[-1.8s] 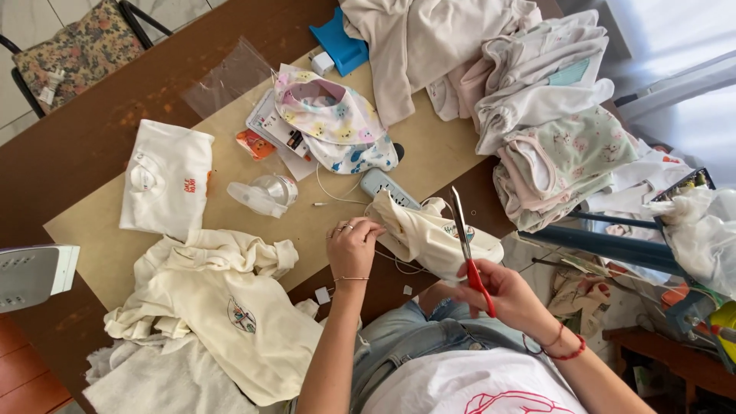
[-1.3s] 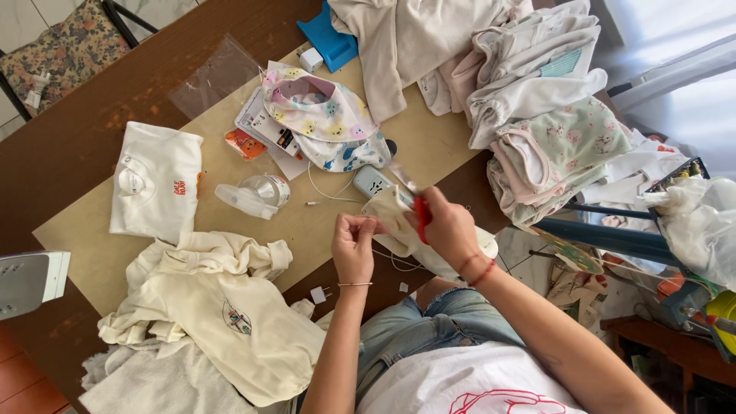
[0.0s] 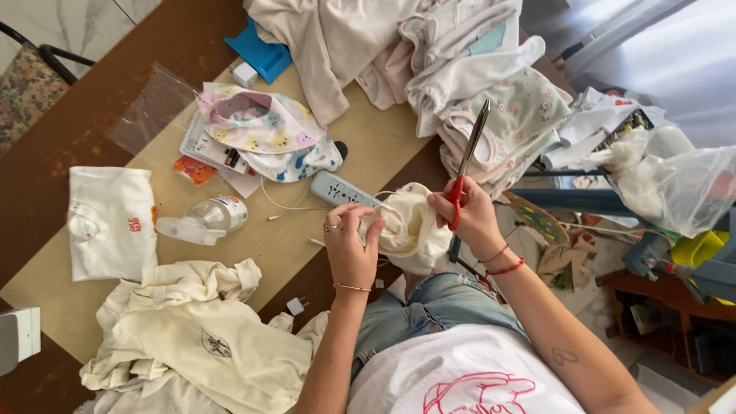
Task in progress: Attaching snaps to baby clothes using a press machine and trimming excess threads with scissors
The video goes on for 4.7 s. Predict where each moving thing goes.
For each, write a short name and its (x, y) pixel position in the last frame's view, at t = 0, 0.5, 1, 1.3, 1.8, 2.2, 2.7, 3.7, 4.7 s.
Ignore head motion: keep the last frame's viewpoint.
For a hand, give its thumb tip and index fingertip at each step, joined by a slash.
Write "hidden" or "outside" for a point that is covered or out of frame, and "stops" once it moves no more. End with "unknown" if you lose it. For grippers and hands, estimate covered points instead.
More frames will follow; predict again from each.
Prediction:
red-handled scissors: (465, 168) (464, 164) (430, 139) (423, 136) (409, 189) (388, 230) (394, 220) (414, 165) (422, 174)
cream baby bodysuit: (414, 228) (415, 226) (399, 216) (393, 212) (372, 209) (375, 205) (376, 209) (391, 217) (658, 365)
left hand: (384, 221)/(372, 216) (370, 222)/(370, 229) (348, 208)/(333, 183) (353, 189)/(355, 187) (332, 186)/(328, 191) (334, 187)/(328, 189) (329, 211)/(325, 213) (356, 223)/(356, 221) (588, 349)/(569, 339)
right hand: (429, 199)/(444, 191) (426, 195)/(442, 186) (400, 179)/(414, 169) (396, 175)/(410, 164) (404, 217)/(406, 217) (393, 238)/(396, 257) (402, 241)/(401, 249) (430, 191)/(428, 172) (641, 343)/(625, 342)

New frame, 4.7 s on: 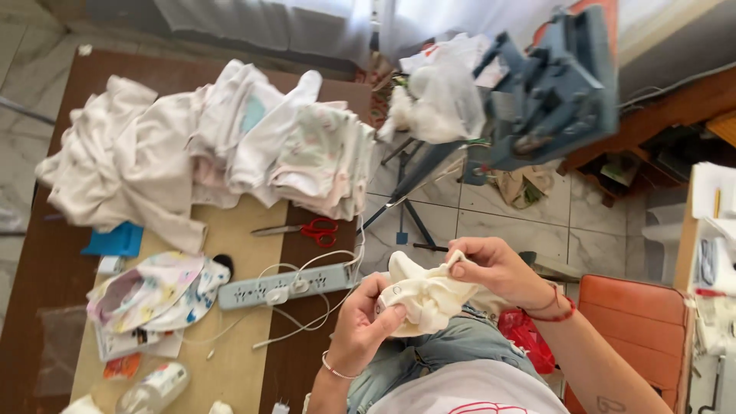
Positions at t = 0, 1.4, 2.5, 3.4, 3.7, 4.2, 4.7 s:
cream baby bodysuit: (428, 293) (533, 186) (526, 158) (518, 155) (513, 155) (509, 172) (496, 187)
left hand: (403, 310)/(392, 310) (470, 192)/(468, 188) (501, 219)/(491, 205) (502, 233)/(494, 213) (496, 230)/(486, 215) (478, 222)/(477, 211) (475, 245)/(464, 244)
right hand: (450, 269)/(445, 275) (555, 227)/(546, 219) (531, 213)/(526, 217) (526, 209)/(516, 212) (515, 205)/(514, 205) (506, 231)/(506, 217) (507, 232)/(502, 228)

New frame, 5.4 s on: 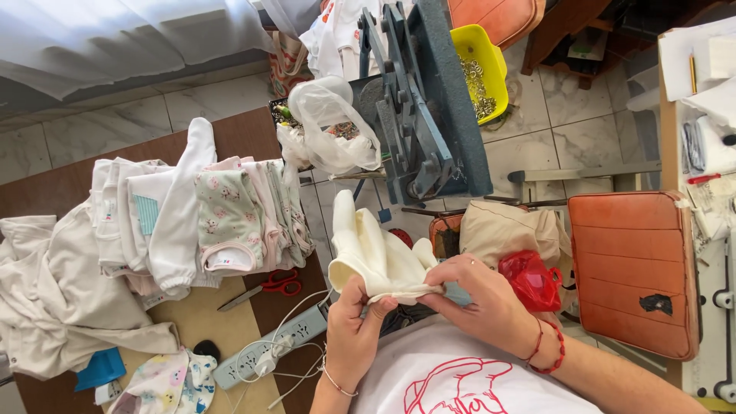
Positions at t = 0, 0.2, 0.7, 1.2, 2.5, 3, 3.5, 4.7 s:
cream baby bodysuit: (377, 258) (378, 252) (385, 257) (371, 250) (381, 245) (383, 242) (374, 245) (365, 248)
left hand: (389, 297)/(375, 307) (406, 305)/(373, 301) (407, 294)/(382, 287) (399, 284)/(374, 287) (411, 273)/(388, 275) (410, 274)/(388, 271) (404, 275)/(383, 267) (383, 268)/(376, 273)
right hand: (424, 300)/(431, 283) (418, 301)/(416, 288) (448, 91)/(446, 92) (426, 68)/(430, 72) (414, 186)/(404, 181) (470, 102)/(463, 99) (471, 97)/(465, 103) (453, 186)/(428, 182)

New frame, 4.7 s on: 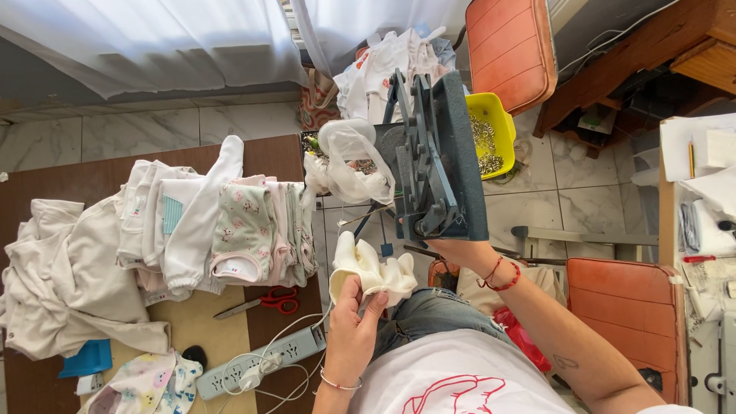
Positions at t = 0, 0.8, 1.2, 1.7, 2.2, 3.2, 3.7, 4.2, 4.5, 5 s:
cream baby bodysuit: (370, 273) (362, 287) (387, 290) (403, 311) (411, 300) (420, 267) (387, 230) (381, 220) (378, 220) (390, 234)
left hand: (384, 293)/(377, 297) (364, 305)/(351, 302) (362, 319)/(367, 315) (397, 357)/(405, 359) (411, 340)/(405, 330) (410, 254)/(409, 259) (397, 228)/(395, 234) (395, 226)/(392, 232) (396, 226)/(396, 232) (394, 234)/(395, 237)
right hand: (457, 229)/(434, 222) (381, 312)/(365, 281) (417, 323)/(418, 299) (437, 362)/(432, 354) (434, 342)/(428, 348) (428, 243)/(429, 252) (420, 233)/(421, 235) (431, 224)/(430, 219) (426, 226)/(424, 217) (427, 248)/(422, 234)

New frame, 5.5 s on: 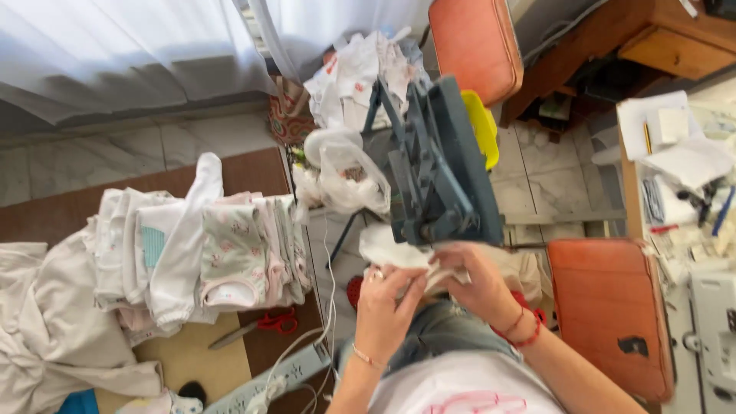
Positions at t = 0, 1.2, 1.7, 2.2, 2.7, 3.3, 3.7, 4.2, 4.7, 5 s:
cream baby bodysuit: (403, 255) (456, 324) (478, 281) (434, 296) (423, 275) (435, 296) (438, 306) (431, 305) (401, 326) (345, 352)
left hand: (423, 282)/(427, 277) (336, 390)/(364, 406) (456, 330)/(455, 263) (438, 320)/(417, 318) (448, 341)/(426, 299) (431, 314)/(436, 324) (430, 316)/(430, 319) (431, 321)/(439, 328) (414, 344)/(397, 323) (376, 369)/(369, 366)
right hand: (442, 276)/(442, 264) (474, 296)/(483, 247) (467, 309)/(466, 297) (451, 334)/(436, 277) (444, 302)/(444, 290) (452, 294)/(453, 312) (454, 293)/(448, 311) (468, 297)/(452, 293) (433, 304)/(431, 314) (372, 330)/(375, 339)

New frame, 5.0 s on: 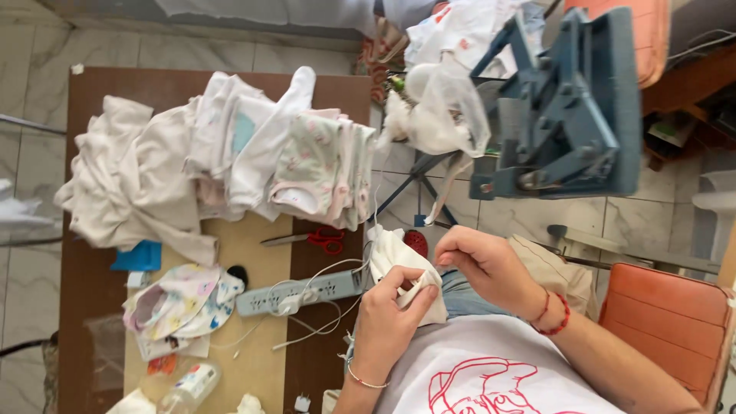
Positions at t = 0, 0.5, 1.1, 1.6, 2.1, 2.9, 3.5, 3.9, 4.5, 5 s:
red-handled scissors: (306, 238) (303, 234) (389, 239) (451, 269) (447, 266) (428, 230) (452, 273) (444, 280) (453, 276) (404, 255)
cream baby bodysuit: (405, 267) (351, 311) (347, 287) (374, 274) (375, 272) (379, 261) (379, 276) stops
left hand: (431, 290)/(424, 286) (363, 322)/(356, 326) (353, 294)/(349, 296) (375, 267)/(370, 276) (377, 270)/(374, 273) (397, 279)/(398, 266) (376, 283)/(388, 274) (386, 281)/(395, 273) stops
right hand: (441, 252)/(439, 263) (321, 241)/(311, 237) (392, 261)/(391, 249) (466, 309)/(460, 269) (461, 298)/(456, 262) (418, 275)/(429, 248) (462, 321)/(453, 285) (456, 330)/(448, 298) (457, 313)/(452, 296) (398, 280)/(408, 256)

